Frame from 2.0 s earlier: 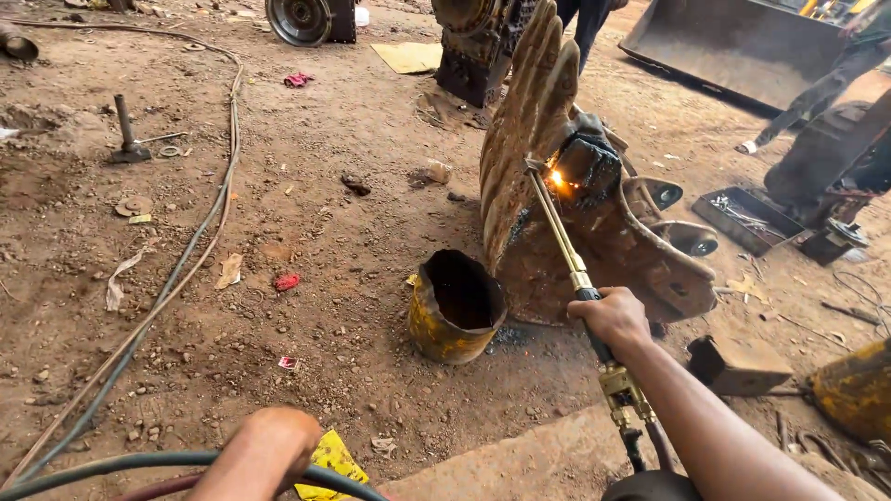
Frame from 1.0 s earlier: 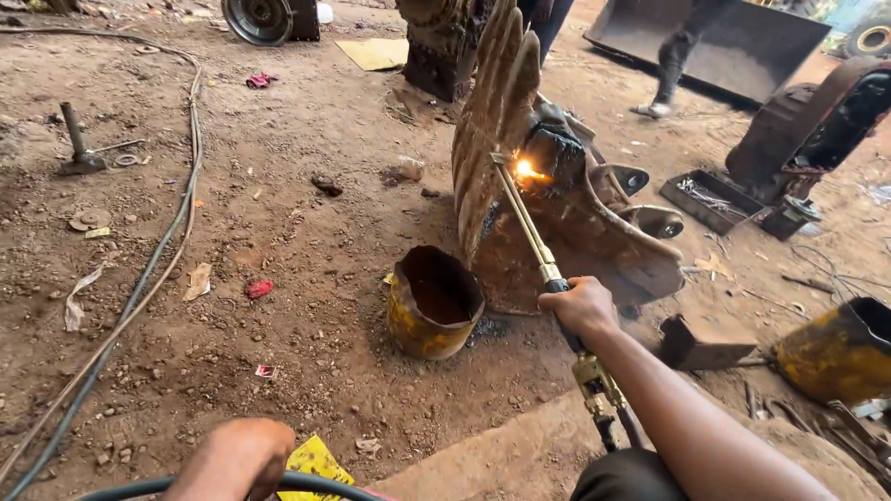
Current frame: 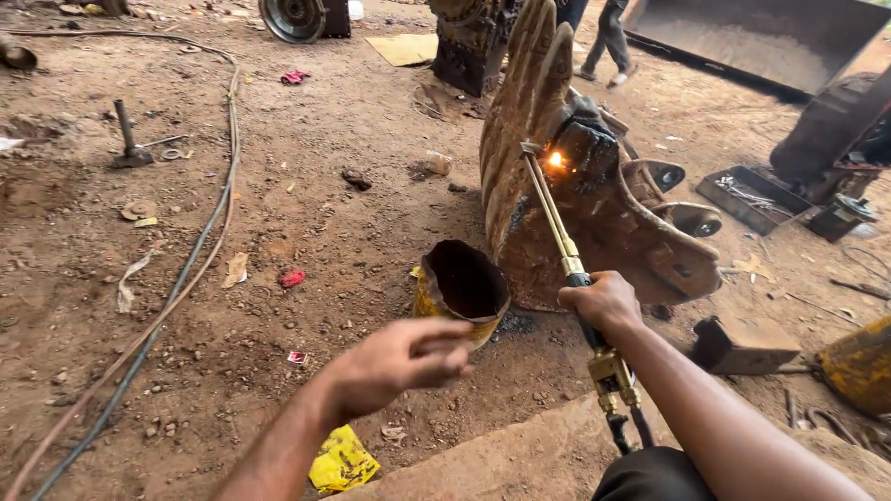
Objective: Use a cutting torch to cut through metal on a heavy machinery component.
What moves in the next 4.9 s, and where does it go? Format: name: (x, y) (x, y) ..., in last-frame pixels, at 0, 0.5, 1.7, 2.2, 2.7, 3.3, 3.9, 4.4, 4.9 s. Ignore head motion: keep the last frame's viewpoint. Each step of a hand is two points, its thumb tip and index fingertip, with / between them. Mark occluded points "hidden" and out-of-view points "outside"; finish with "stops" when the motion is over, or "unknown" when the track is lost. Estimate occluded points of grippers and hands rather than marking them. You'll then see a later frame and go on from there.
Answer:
left hand: (459, 376)/(453, 342) (319, 253)/(323, 246) (365, 426)/(347, 410) (495, 356)/(494, 258) (413, 207)/(388, 179) (369, 400)/(350, 364) (356, 412)/(339, 381) (357, 411)/(335, 386) (420, 379)/(443, 302)

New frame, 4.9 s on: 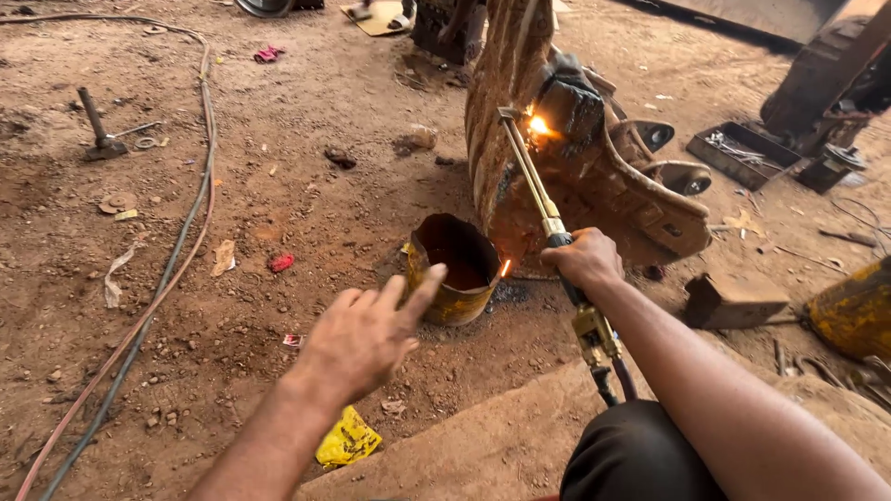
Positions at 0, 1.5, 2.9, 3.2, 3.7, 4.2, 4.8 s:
left hand: (407, 345)/(426, 267) (350, 392)/(344, 350) stops

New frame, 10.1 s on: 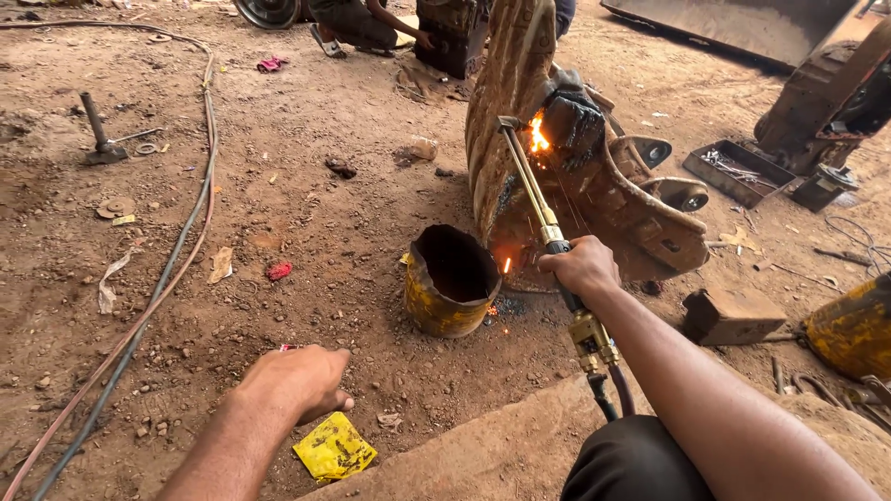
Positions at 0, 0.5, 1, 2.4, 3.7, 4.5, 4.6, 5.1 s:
brass cutting torch: (555, 242) (554, 241) (556, 243) (560, 248) (572, 254) stops
left hand: (349, 406)/(331, 377) (350, 405)/(339, 366) (350, 409)/(334, 377) (355, 406)/(335, 374) (350, 403)/(339, 366) (354, 402)/(341, 364) (353, 401)/(342, 362) (346, 402)/(332, 373)
right hand: (541, 265)/(557, 268) (540, 266)/(557, 271) (542, 267)/(559, 273) (547, 273)/(566, 276) (559, 280)/(577, 282) stops

